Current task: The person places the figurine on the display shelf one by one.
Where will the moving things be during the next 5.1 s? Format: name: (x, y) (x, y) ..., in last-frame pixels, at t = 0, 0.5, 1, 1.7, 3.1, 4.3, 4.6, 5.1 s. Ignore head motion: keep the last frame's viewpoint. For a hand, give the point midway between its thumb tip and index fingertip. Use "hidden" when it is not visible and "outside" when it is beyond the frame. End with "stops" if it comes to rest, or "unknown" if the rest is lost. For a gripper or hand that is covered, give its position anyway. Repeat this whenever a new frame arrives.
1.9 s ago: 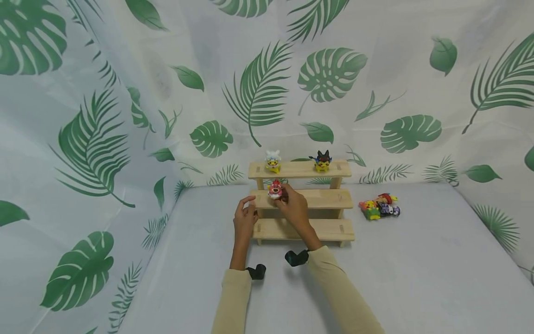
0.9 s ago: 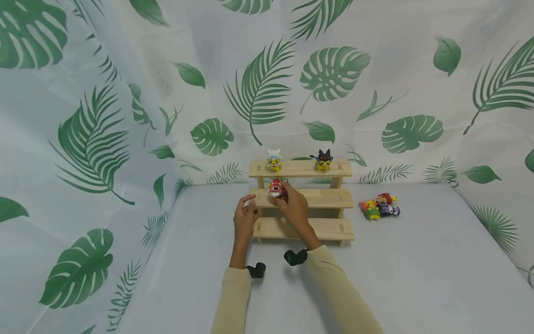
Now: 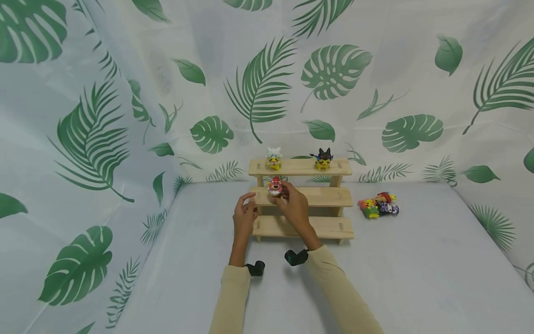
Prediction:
pink-hooded yellow and green figurine: (369, 209) (369, 209) (369, 209) (370, 208) (371, 209) (378, 212) (380, 215) (379, 203)
right hand: (285, 190) (319, 191) (389, 209) (382, 209) (383, 213) (382, 212) (380, 208) (378, 200)

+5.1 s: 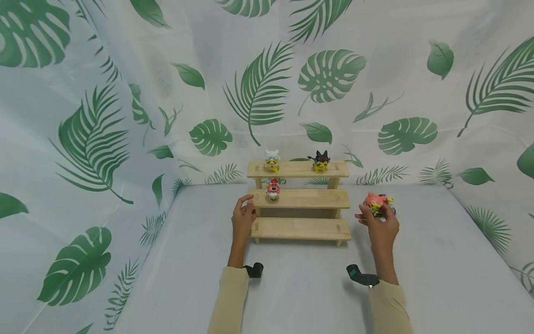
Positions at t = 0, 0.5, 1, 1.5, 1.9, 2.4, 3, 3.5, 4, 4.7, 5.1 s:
pink-hooded yellow and green figurine: (375, 204) (359, 199) (336, 194) (325, 193) stops
right hand: (375, 201) (361, 198) (341, 193) (330, 193) stops

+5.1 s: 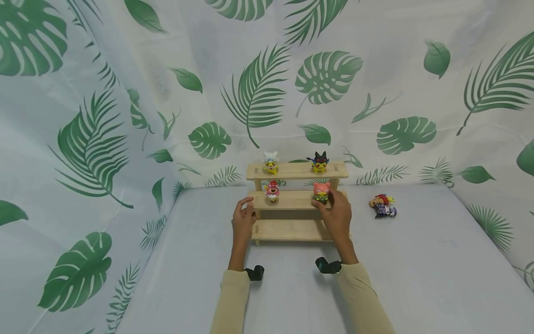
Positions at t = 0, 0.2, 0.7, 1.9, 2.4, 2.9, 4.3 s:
right hand: (328, 195) (328, 195) (329, 195) (343, 195) (403, 197) (402, 197) (395, 199)

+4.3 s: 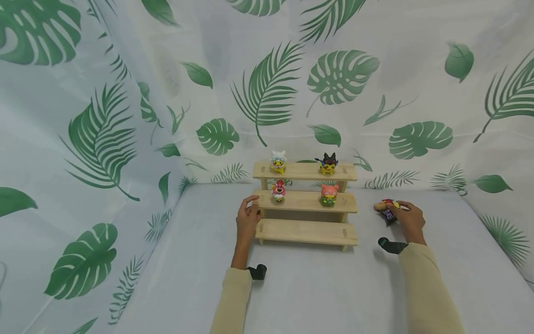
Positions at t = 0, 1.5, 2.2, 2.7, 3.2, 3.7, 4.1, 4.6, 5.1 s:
green alien figurine in red: (388, 205) (376, 206) (389, 199) (387, 207) (348, 218) (306, 223) (290, 222) (279, 225) (279, 225)
right hand: (405, 204) (386, 205) (398, 197) (403, 195) (354, 208) (311, 222) (296, 221) (285, 223) (285, 225)

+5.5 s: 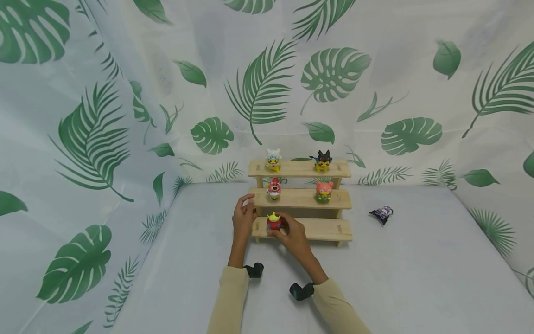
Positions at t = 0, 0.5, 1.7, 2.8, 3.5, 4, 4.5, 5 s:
right hand: (280, 223) (280, 222) (283, 223) (283, 222) (307, 225) (385, 223) (403, 217) (396, 218)

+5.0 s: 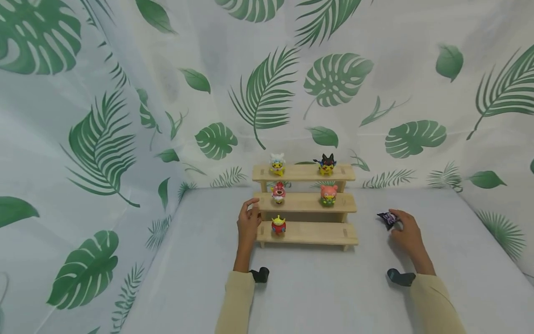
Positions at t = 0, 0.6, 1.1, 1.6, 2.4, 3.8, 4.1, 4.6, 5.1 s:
black and purple Kuromi figurine: (389, 219) (392, 219) (389, 219) (387, 225) (373, 213) (333, 223) stops
right hand: (401, 221) (402, 221) (398, 218) (397, 222) (378, 216) (339, 224) stops

